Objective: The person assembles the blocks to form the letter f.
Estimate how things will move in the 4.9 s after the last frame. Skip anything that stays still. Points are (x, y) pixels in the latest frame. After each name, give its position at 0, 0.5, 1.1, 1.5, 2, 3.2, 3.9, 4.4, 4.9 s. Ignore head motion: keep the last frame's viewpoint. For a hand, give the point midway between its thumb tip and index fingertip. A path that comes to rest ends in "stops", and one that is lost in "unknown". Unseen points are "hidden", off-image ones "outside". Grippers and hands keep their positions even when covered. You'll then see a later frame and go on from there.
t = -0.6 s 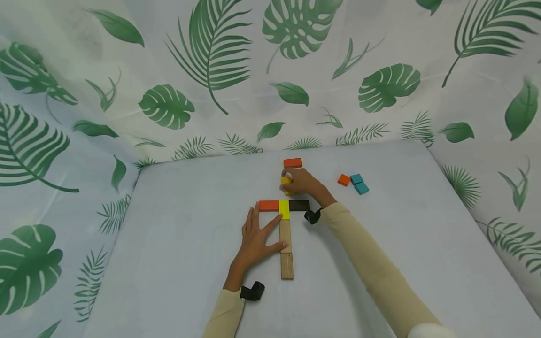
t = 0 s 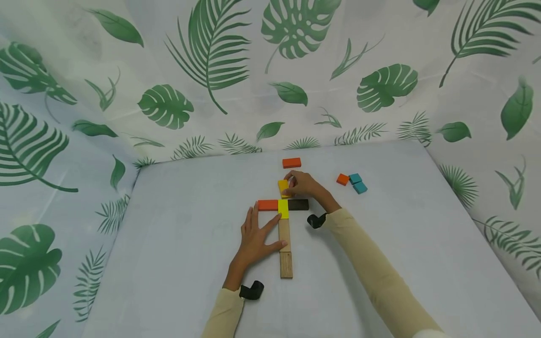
right hand: (293, 187) (293, 187) (292, 188) (292, 189) (292, 188) (292, 188) (302, 171) (297, 168) (301, 170)

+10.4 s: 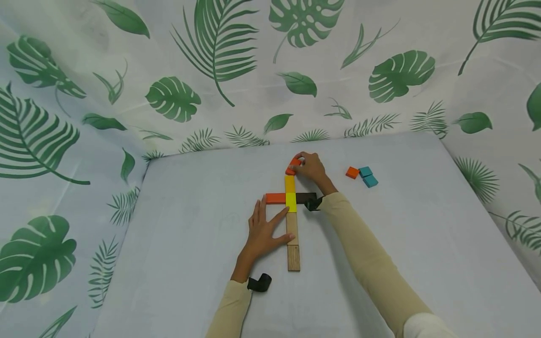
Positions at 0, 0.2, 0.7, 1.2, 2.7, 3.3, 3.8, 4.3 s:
small orange square block: (353, 173) (353, 173) (353, 173) (353, 173) (353, 173) (353, 173) (335, 172) (319, 172)
right hand: (303, 163) (303, 164) (303, 164) (303, 164) (304, 164) (308, 161) (355, 168) (327, 171)

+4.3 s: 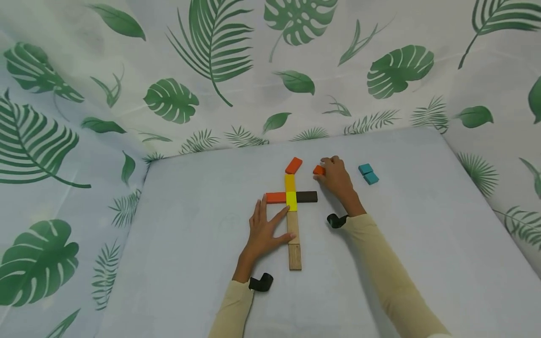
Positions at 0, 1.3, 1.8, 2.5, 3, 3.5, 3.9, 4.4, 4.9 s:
small orange square block: (319, 170) (308, 158) stops
small teal square block: (365, 169) (365, 169) (365, 169) (365, 169) (365, 169) (365, 169) (365, 169) (348, 169) (331, 169)
right hand: (326, 169) (318, 157) (317, 156) (317, 155) (320, 154) (323, 157) (339, 155) (362, 165) (337, 168)

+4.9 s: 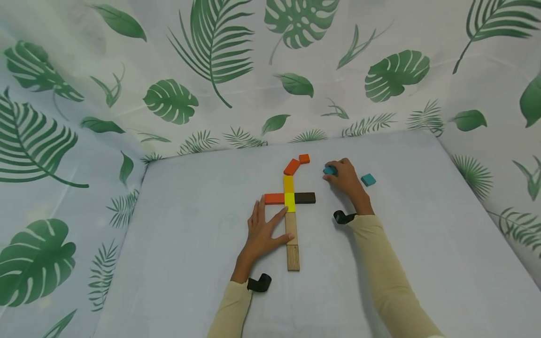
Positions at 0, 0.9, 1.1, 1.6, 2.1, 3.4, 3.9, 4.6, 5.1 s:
small teal square block: (329, 171) (319, 160) (317, 159) stops
small teal square block: (368, 179) (368, 179) (368, 179) (368, 179) (368, 179) (368, 179) (363, 178) (347, 175) (340, 169)
right hand: (334, 170) (328, 160) (327, 160) (325, 159) (325, 159) (335, 163) (365, 174) (353, 175) (348, 169)

